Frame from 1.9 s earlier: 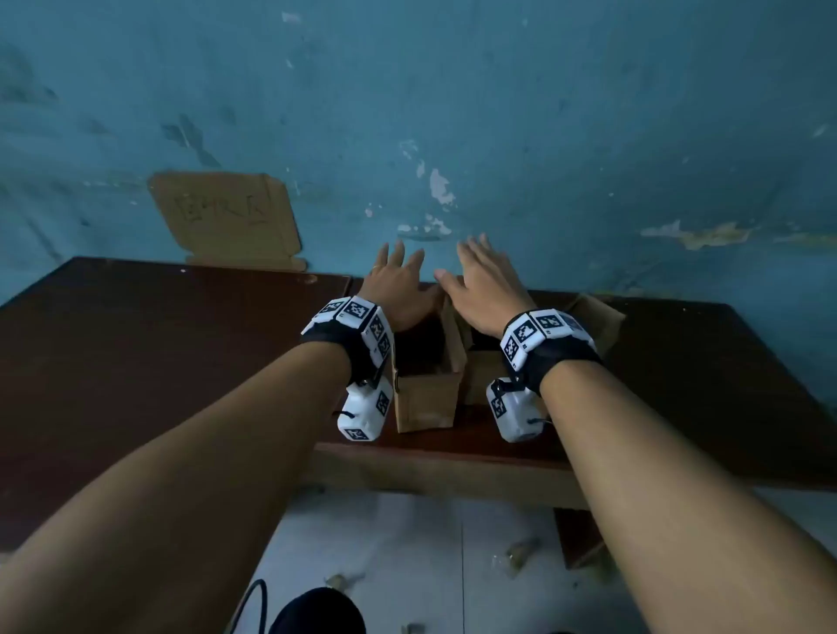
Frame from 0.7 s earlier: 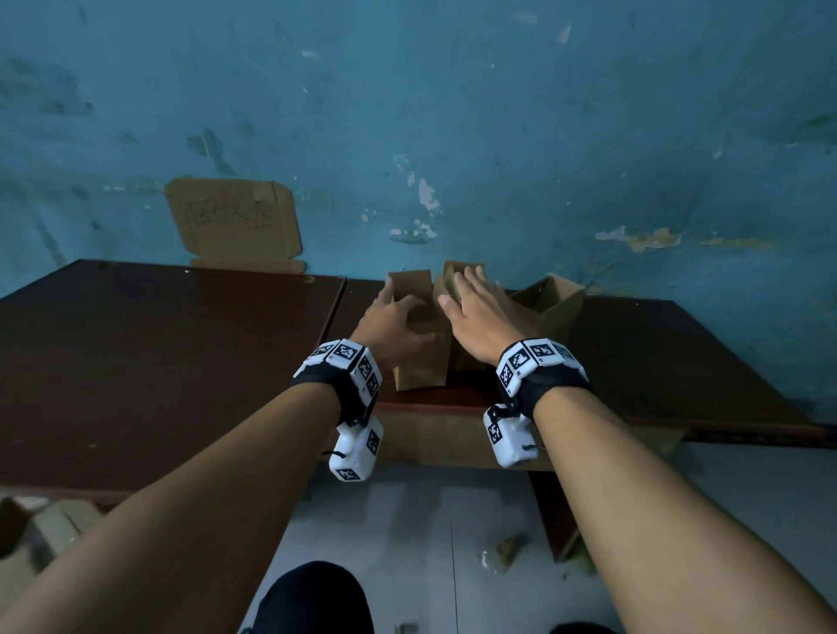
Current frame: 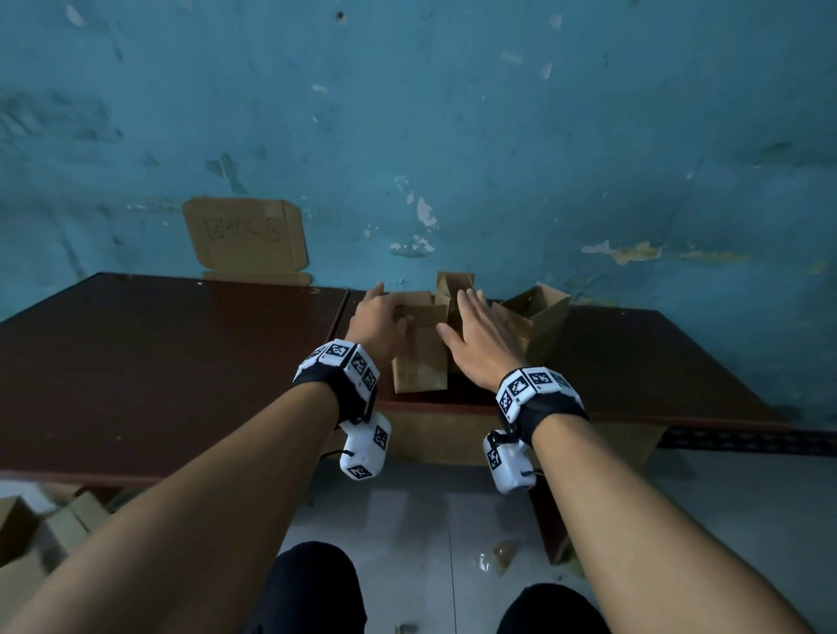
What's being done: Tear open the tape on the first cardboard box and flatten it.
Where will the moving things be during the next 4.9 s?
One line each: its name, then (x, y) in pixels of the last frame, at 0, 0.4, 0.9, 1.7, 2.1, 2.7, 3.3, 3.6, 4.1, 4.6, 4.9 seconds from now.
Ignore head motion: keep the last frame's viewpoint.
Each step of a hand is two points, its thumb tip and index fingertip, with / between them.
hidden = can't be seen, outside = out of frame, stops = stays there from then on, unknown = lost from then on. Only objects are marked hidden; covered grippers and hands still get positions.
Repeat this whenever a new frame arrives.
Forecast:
small taped cardboard box: (420, 340) (419, 331) (409, 344) (407, 331) (408, 325) (409, 323) (410, 325) (408, 325) (406, 321) (401, 316) (404, 314)
left hand: (405, 319)/(406, 305) (400, 296)/(393, 297) (405, 317)/(389, 310) (394, 327)/(398, 315) (393, 324)/(394, 314) (390, 329)/(389, 325) (391, 323)/(393, 329) (401, 336)/(400, 319) (400, 346)/(395, 349) (402, 335)/(390, 335) (395, 334)/(372, 321)
right hand: (443, 322)/(464, 289) (427, 332)/(451, 304) (429, 327)/(445, 313) (413, 326)/(416, 309) (415, 320)/(416, 308) (418, 327)/(417, 325) (420, 329)/(419, 327) (421, 330)/(420, 329) (426, 326)/(433, 295) (414, 333)/(422, 308) (422, 337)/(424, 310)

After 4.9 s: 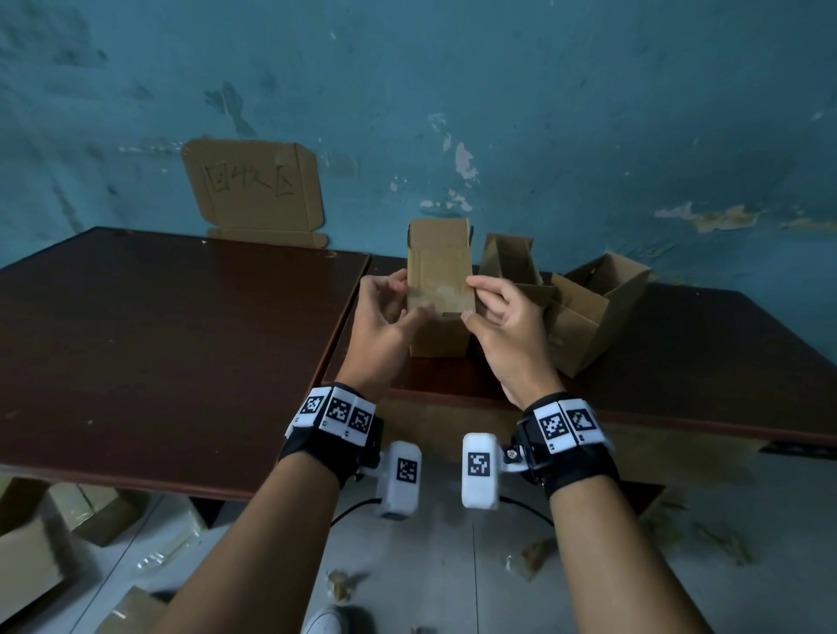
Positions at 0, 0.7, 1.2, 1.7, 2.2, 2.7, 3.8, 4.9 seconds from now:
small taped cardboard box: (439, 284) (433, 243) (438, 239) (442, 242) (454, 254) (446, 263) (443, 278) (451, 266)
left hand: (429, 309)/(400, 292) (408, 299)/(382, 274) (409, 294)/(389, 276) (403, 289)/(389, 298) (407, 310)/(408, 321) (402, 307)/(388, 312) (418, 314)/(402, 327) (393, 295)/(396, 305)
right hand: (463, 314)/(468, 280) (442, 287)/(460, 260) (430, 295)/(468, 248) (430, 293)/(480, 256) (425, 277)/(493, 247) (417, 292)/(479, 256) (433, 310)/(468, 275) (425, 304)/(456, 294)

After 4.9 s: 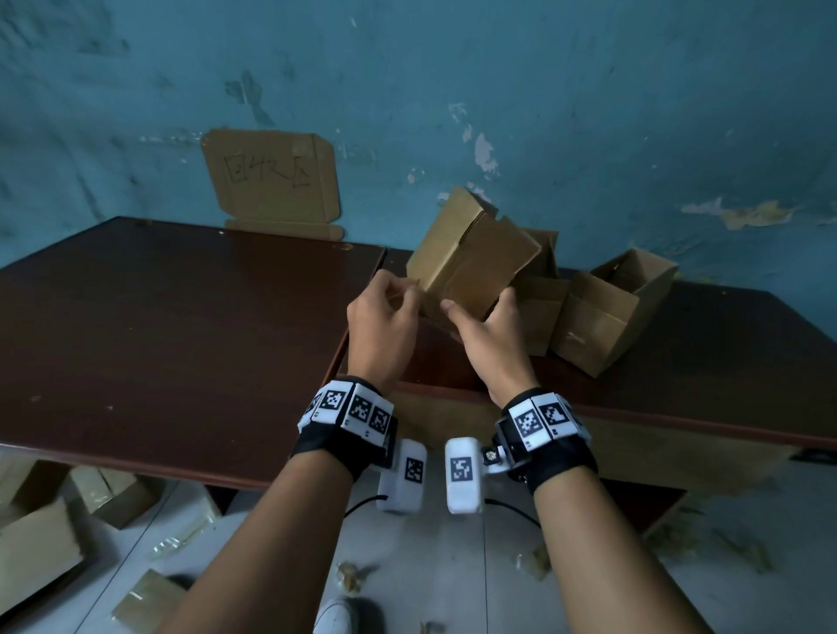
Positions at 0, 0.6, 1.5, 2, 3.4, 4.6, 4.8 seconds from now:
small taped cardboard box: (471, 259) (490, 235) (497, 240) (414, 271) (388, 267) (461, 304) (454, 307)
left hand: (410, 288)/(413, 298) (420, 291)/(419, 296) (431, 287)/(427, 282) (415, 291)/(375, 274) (363, 281)/(342, 259) (422, 308)/(430, 292) (423, 301)/(434, 294)
right hand: (443, 298)/(474, 288) (456, 263)/(480, 263) (477, 253)/(483, 264) (451, 298)/(462, 293) (399, 304)/(427, 263) (459, 308)/(498, 269) (443, 334)/(489, 261)

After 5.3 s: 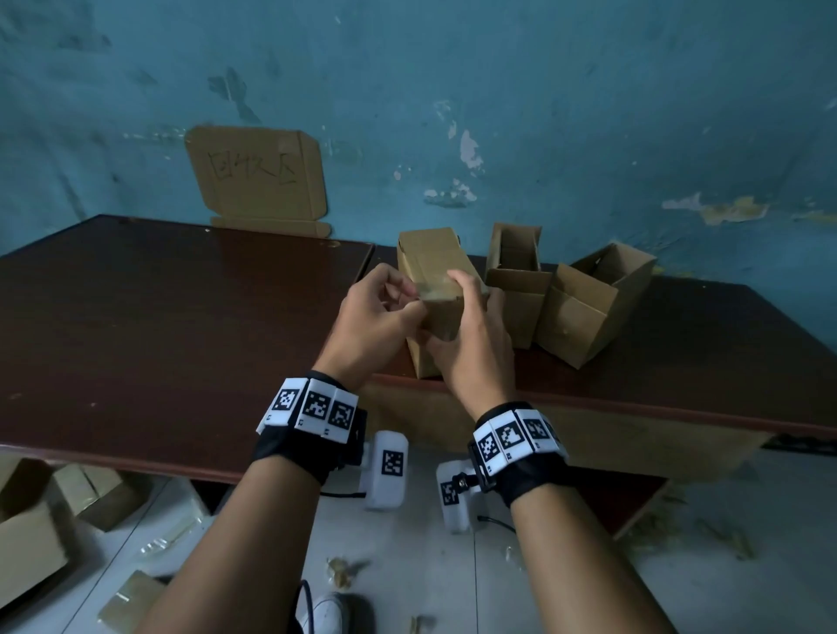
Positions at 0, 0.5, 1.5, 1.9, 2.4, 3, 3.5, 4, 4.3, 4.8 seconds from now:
strip of clear tape: (435, 292) (438, 288) (442, 282) (440, 284) (436, 285) (445, 281) (468, 280) (468, 285) (445, 285) (440, 291)
left hand: (421, 311)/(419, 297) (430, 318)/(426, 310) (418, 303)/(425, 270) (425, 313)/(427, 280) (425, 315)/(418, 276) (422, 308)/(417, 275) (422, 305)/(416, 273) (430, 298)/(418, 274) (428, 296)/(413, 273) (434, 300)/(420, 274)
right hand: (412, 332)/(449, 274) (430, 326)/(454, 279) (439, 307)/(452, 289) (438, 306)/(443, 301) (451, 290)/(457, 292) (469, 278)/(475, 281) (498, 278)/(498, 274) (504, 284)/(513, 272) (449, 304)/(453, 291) (447, 297)/(450, 292)

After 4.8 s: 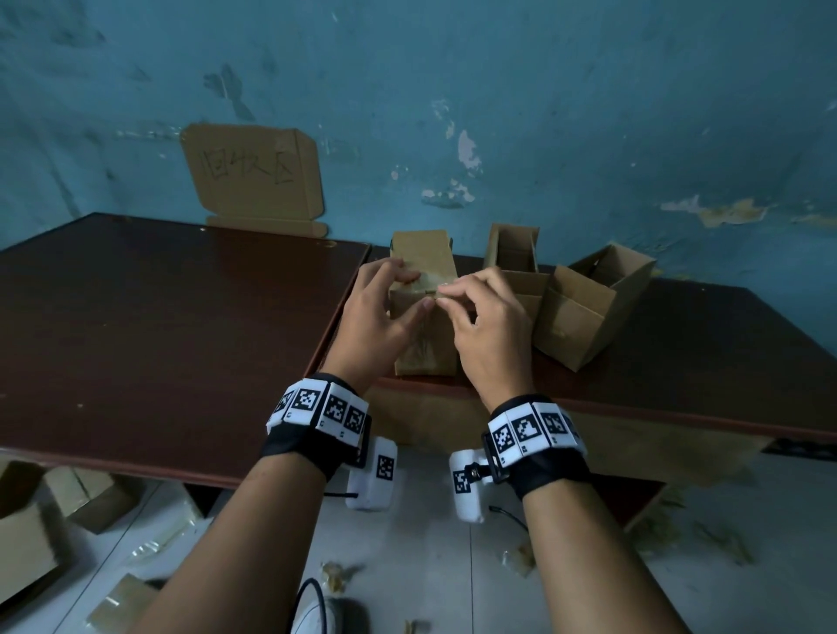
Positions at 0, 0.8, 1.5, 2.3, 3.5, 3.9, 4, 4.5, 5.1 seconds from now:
small taped cardboard box: (425, 301) (427, 303) (428, 301) (423, 296) (424, 299) (429, 300) (433, 303) (438, 298) (437, 285)
strip of clear tape: (435, 292) (472, 292) (486, 290) (478, 305) (482, 375) (485, 374) (485, 374) hidden hidden
left hand: (430, 301)/(416, 275) (440, 305)/(412, 268) (438, 304)/(413, 267) (427, 295)/(398, 279) (426, 297)/(411, 269) (425, 294)/(412, 275) (424, 290)/(415, 278) (421, 279)/(411, 287) (416, 282)/(417, 301)
right hand: (443, 298)/(446, 293) (496, 287)/(495, 282) (519, 288)/(516, 283) (508, 287)/(504, 283) (486, 366)/(484, 365) (477, 286)/(481, 263) (454, 284)/(464, 253) (438, 313)/(449, 274) (435, 312)/(447, 276)

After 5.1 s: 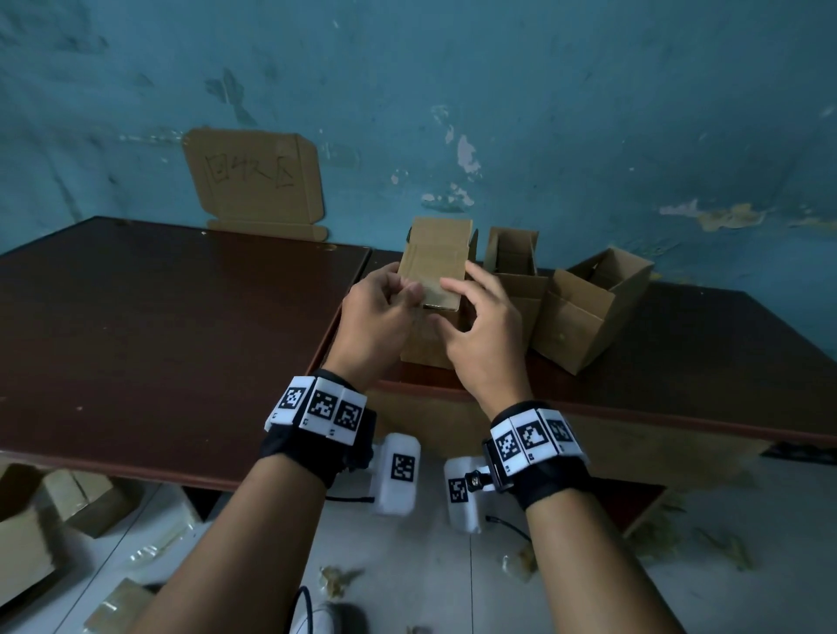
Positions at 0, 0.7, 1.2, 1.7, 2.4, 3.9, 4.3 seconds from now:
left hand: (415, 285)/(416, 304) (426, 301)/(427, 300) (441, 305)/(444, 301) (436, 306)/(445, 298) (425, 312)/(441, 305) (424, 313)/(427, 303) (423, 310)/(426, 310)
right hand: (433, 315)/(445, 279) (440, 303)/(441, 289) (444, 312)/(443, 277) (438, 312)/(448, 293) (445, 307)/(453, 297) (444, 324)/(447, 305) (441, 325)/(439, 312)

